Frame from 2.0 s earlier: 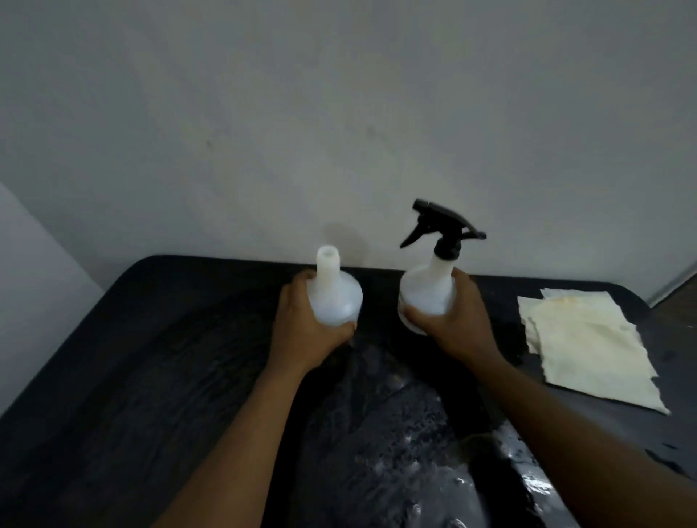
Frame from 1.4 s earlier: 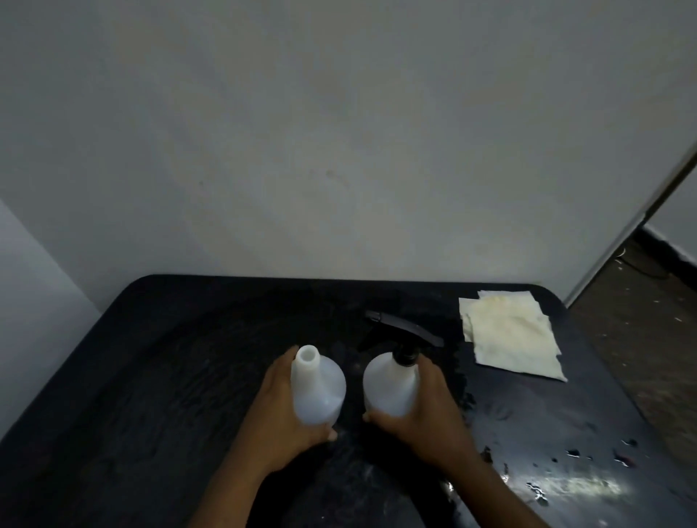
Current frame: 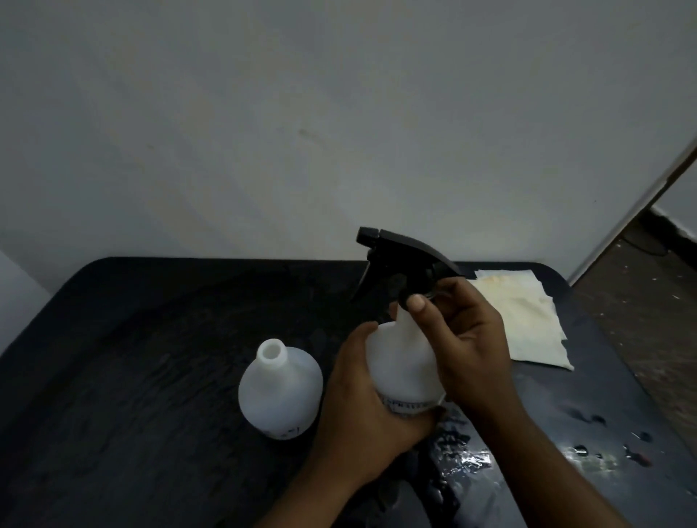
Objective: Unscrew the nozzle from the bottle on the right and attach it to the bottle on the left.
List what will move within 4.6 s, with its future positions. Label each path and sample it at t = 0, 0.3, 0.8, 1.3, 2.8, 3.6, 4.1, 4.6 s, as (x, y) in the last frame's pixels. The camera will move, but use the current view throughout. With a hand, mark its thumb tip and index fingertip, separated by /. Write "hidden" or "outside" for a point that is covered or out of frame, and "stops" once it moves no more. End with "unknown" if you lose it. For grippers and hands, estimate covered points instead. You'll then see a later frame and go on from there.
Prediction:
white plastic bottle with printed text: (405, 366) (418, 378) (406, 378) (402, 376) (400, 367) (405, 368) (397, 363) (387, 370)
black trigger spray nozzle with tube: (405, 262) (410, 259) (411, 280) (416, 276) (463, 222) (584, 128) (609, 116) hidden
left hand: (451, 417)/(383, 319) (452, 437)/(413, 337) (437, 432)/(410, 331) (434, 427)/(404, 329) (427, 417)/(396, 339) (415, 415)/(402, 338) (409, 399)/(385, 324) unknown
right hand: (399, 302)/(413, 303) (416, 299)/(404, 297) (433, 297)/(410, 277) (438, 289)/(421, 255) (461, 247)/(452, 230) (588, 168)/(556, 171) (606, 164)/(565, 167) unknown

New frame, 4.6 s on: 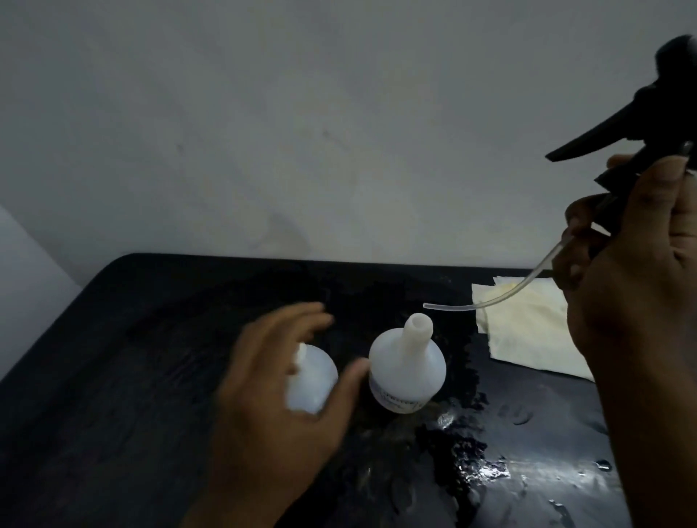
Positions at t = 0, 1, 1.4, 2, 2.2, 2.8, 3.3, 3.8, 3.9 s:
white plastic bottle with blue flower pattern: (309, 378) hidden hidden hidden (351, 331) (356, 341) (372, 352) (362, 351) (365, 351)
black trigger spray nozzle with tube: hidden hidden hidden hidden (560, 134) (370, 231) (405, 230) (371, 222) (370, 219)

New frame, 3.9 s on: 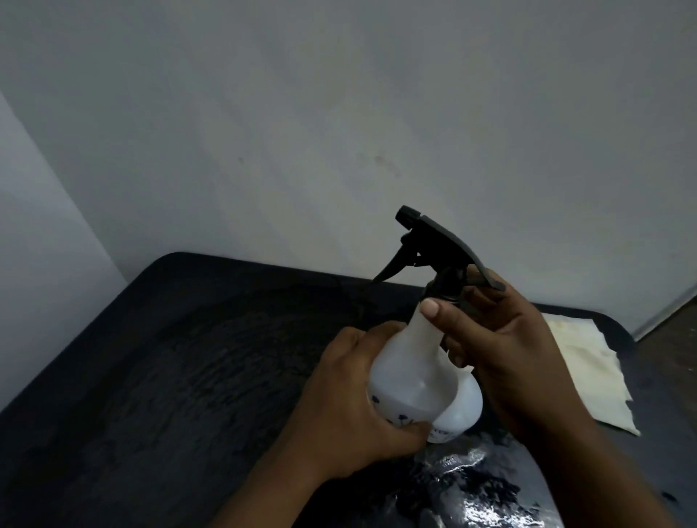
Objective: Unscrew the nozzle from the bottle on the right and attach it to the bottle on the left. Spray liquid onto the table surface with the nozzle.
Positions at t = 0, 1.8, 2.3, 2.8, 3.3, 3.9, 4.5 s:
white plastic bottle with blue flower pattern: (413, 376) (449, 475) (429, 511) (410, 518) (343, 429) (389, 421) (445, 313)
black trigger spray nozzle with tube: (437, 248) (407, 307) (354, 378) (323, 392) (235, 340) (250, 356) (329, 268)
left hand: (434, 431)/(423, 325) (391, 505)/(410, 422) (100, 252)/(173, 262) outside/(89, 242) outside outside outside
right hand: (421, 319)/(423, 283) (392, 359)/(368, 329) (337, 392)/(340, 424) (300, 398)/(308, 407) (209, 346)/(238, 379) (225, 384)/(261, 391) (305, 255)/(352, 291)

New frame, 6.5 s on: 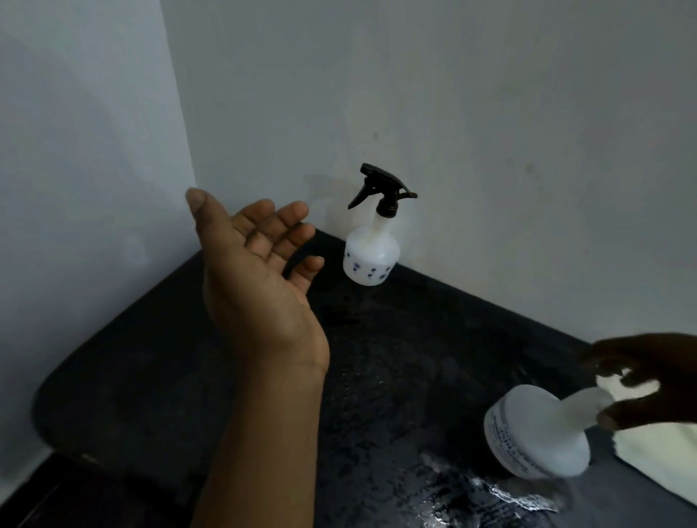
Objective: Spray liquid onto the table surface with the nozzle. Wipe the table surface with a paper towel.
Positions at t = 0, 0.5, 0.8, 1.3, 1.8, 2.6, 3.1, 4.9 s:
white plastic bottle with printed text: (539, 431) (536, 420) (535, 339) (510, 307) stops
cream paper towel sheet: (663, 446) (663, 446) (663, 446) (663, 446) (663, 446) outside (552, 468) (291, 390)
left hand: (195, 195)/(281, 197) (305, 231)/(354, 245) (336, 242)/(374, 258) (338, 237)/(374, 254) (361, 245)/(393, 262) (426, 268)/(443, 294) (393, 253)/(409, 275) (257, 160)/(335, 214)

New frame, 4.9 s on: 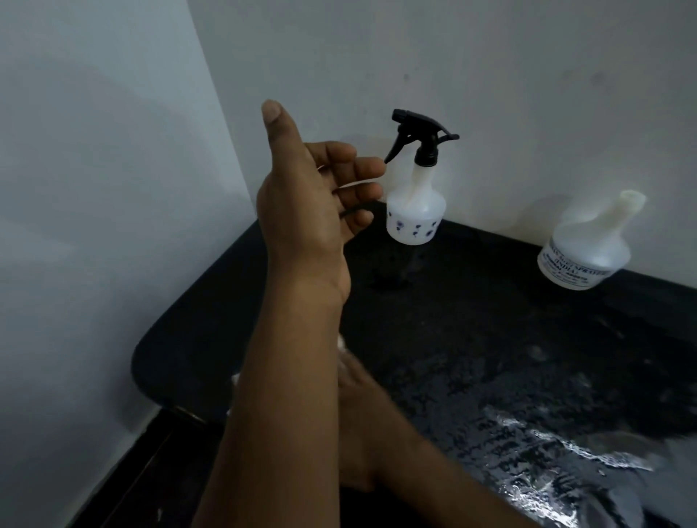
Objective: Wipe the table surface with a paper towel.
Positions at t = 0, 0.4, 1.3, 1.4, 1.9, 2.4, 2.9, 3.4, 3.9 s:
cream paper towel sheet: (341, 346) (494, 321) (334, 352) (363, 435) (559, 351) (521, 503) outside (517, 366) (605, 361)
left hand: (271, 105)/(358, 153) (253, 106)/(338, 142) (246, 95)/(332, 142) (263, 104)/(346, 148) (327, 121)/(403, 166) (330, 130)/(384, 145) (404, 172)/(437, 179) (419, 173)/(461, 187) (397, 118)/(459, 177)
right hand: (291, 426)/(286, 365) (519, 322)/(532, 285) (288, 437)/(284, 373) (343, 488)/(332, 411) (533, 341)/(563, 312) (503, 524)/(504, 451) outside (492, 370)/(505, 319) (586, 356)/(626, 334)

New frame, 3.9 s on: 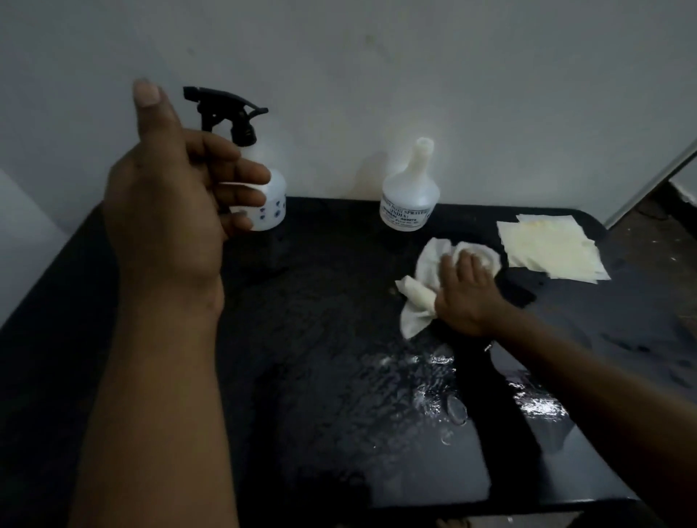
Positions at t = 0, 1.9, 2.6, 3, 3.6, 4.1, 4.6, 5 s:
cream paper towel sheet: (444, 281) (339, 237) (216, 251) (252, 326) (461, 285) (444, 259) (399, 284) (429, 279)
right hand: (429, 282)/(453, 255) (302, 251)/(333, 227) (175, 269)/(205, 232) (203, 401)/(202, 352) (465, 270)/(451, 269) (469, 227)/(423, 232) (448, 247)/(379, 251) (460, 241)/(383, 241)

